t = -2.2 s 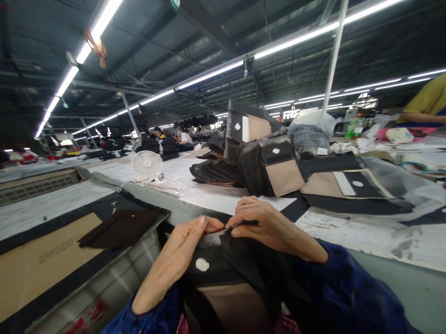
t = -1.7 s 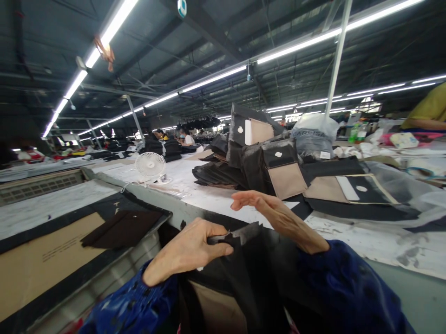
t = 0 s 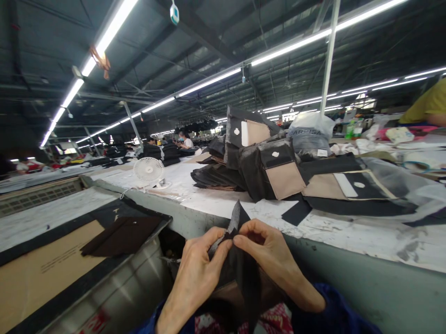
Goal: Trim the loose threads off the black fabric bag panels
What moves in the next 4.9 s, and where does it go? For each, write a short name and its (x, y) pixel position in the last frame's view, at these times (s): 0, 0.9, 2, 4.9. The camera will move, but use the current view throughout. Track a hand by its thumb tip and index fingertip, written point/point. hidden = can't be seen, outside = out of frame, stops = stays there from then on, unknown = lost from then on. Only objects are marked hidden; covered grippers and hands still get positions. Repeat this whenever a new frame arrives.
black fabric bag panel with tan pocket: (236, 274) (241, 276) (251, 271) (228, 185)
left hand: (229, 239)/(230, 246) (234, 243)/(236, 249) (241, 242)/(245, 243) unknown
right hand: (233, 238)/(240, 240) (240, 241)/(244, 240) (253, 234)/(252, 245) (301, 205)/(272, 203)

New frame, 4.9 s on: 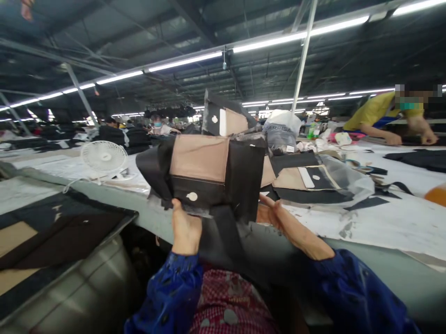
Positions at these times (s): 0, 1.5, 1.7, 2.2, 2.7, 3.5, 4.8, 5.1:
black fabric bag panel with tan pocket: (202, 176) (214, 194) stops
right hand: (273, 197)/(246, 194) (255, 228)/(235, 219) (256, 233)/(237, 225) (251, 176)/(251, 173) (246, 212)/(236, 211) (270, 218)/(266, 214) (268, 213)/(268, 214) (267, 213)/(269, 215)

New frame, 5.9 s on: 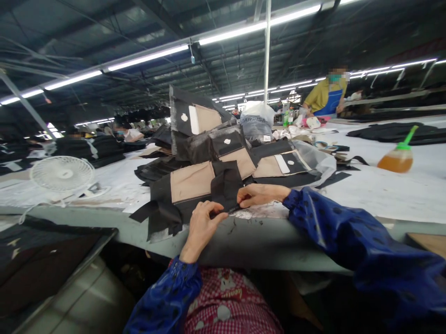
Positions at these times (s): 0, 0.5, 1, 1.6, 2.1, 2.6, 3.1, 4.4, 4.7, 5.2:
black fabric bag panel with tan pocket: (194, 195) (193, 196) (192, 196) (192, 195) (193, 197) (215, 187) (216, 188) (214, 187) stops
left hand: (223, 211)/(223, 208) (223, 210)/(224, 214) (223, 212)/(223, 214) (216, 211)/(217, 215) (213, 218)/(215, 214) (212, 213)/(220, 201) (230, 206)/(229, 210) (229, 207)/(227, 211) (229, 207)/(227, 210) (216, 216)/(214, 215)
right hand: (242, 207)/(240, 206) (240, 208)/(239, 205) (229, 212)/(234, 205) (227, 212)/(232, 209) (219, 214)/(232, 209) (241, 208)/(253, 203) (245, 207)/(257, 202) (236, 201)/(252, 197) (239, 181)/(247, 183) (231, 210)/(234, 208)

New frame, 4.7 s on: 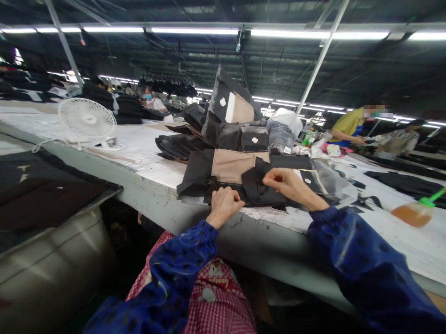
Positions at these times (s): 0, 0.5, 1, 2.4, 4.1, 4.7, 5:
black fabric bag panel with tan pocket: (232, 178) (231, 179) (232, 179) (231, 178) (247, 175) stops
left hand: (242, 202)/(239, 205) (229, 206)/(226, 204) (227, 201)/(225, 204) (218, 198)/(216, 202) unknown
right hand: (263, 181)/(268, 185) (245, 206)/(246, 204) (235, 204)/(245, 204) (218, 202)/(236, 202) (234, 201)/(231, 198) (227, 203)/(232, 196) (225, 201)/(230, 196)

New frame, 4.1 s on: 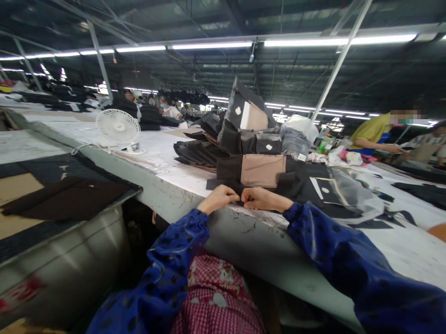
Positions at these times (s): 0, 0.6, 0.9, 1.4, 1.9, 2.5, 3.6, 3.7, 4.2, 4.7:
right hand: (247, 206)/(244, 203) (241, 207)/(245, 201) (238, 206)/(243, 201) (239, 203)/(241, 204) (232, 200)/(228, 201) (230, 202)/(228, 202) (220, 202)/(226, 201) (221, 201)/(226, 201) (220, 199)/(227, 200) (215, 199)/(227, 199)

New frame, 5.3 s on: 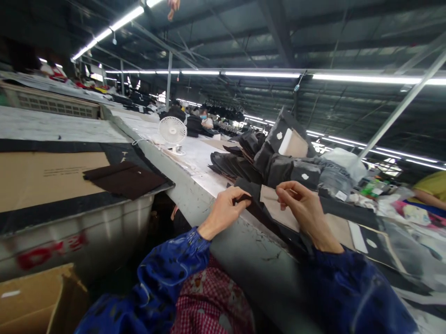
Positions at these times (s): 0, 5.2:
black fabric bag panel with tan pocket: (280, 215) (293, 187)
right hand: (274, 191)/(275, 193) (259, 197)/(274, 180)

